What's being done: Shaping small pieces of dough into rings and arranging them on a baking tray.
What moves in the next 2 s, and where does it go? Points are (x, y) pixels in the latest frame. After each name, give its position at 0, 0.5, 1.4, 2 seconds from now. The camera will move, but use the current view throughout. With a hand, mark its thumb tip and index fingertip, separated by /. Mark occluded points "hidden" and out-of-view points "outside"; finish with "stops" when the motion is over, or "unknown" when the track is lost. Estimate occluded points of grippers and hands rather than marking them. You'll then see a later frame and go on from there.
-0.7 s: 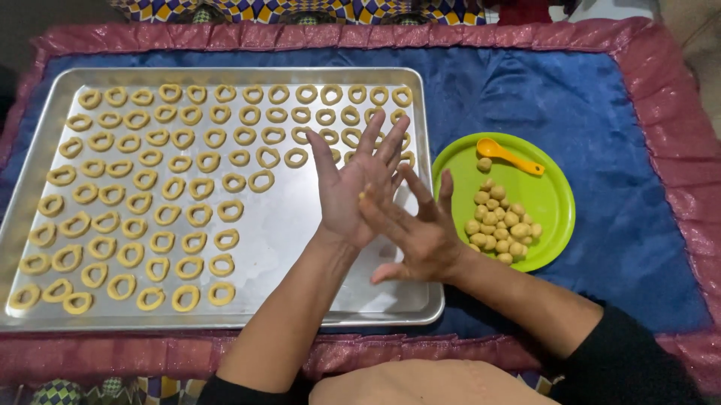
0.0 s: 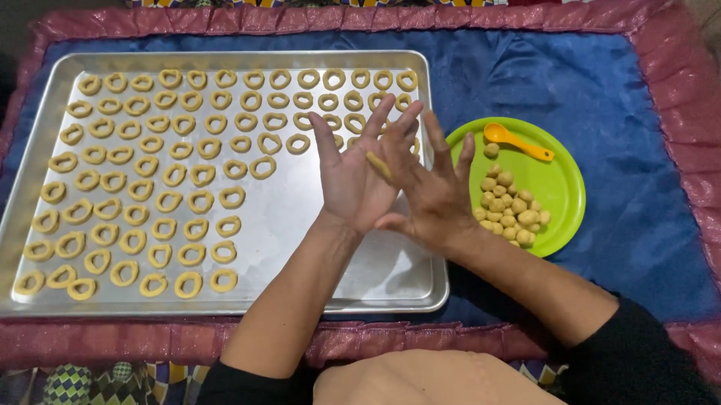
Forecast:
small piece of yellow dough: (380, 166) hidden hidden (430, 97)
left hand: (305, 121)/(390, 95) (313, 115)/(397, 92) (336, 90)/(398, 66) (379, 55)/(427, 51)
right hand: (371, 232)/(372, 147) (369, 264)/(363, 162) (367, 202)/(343, 103) (223, 245)/(214, 143)

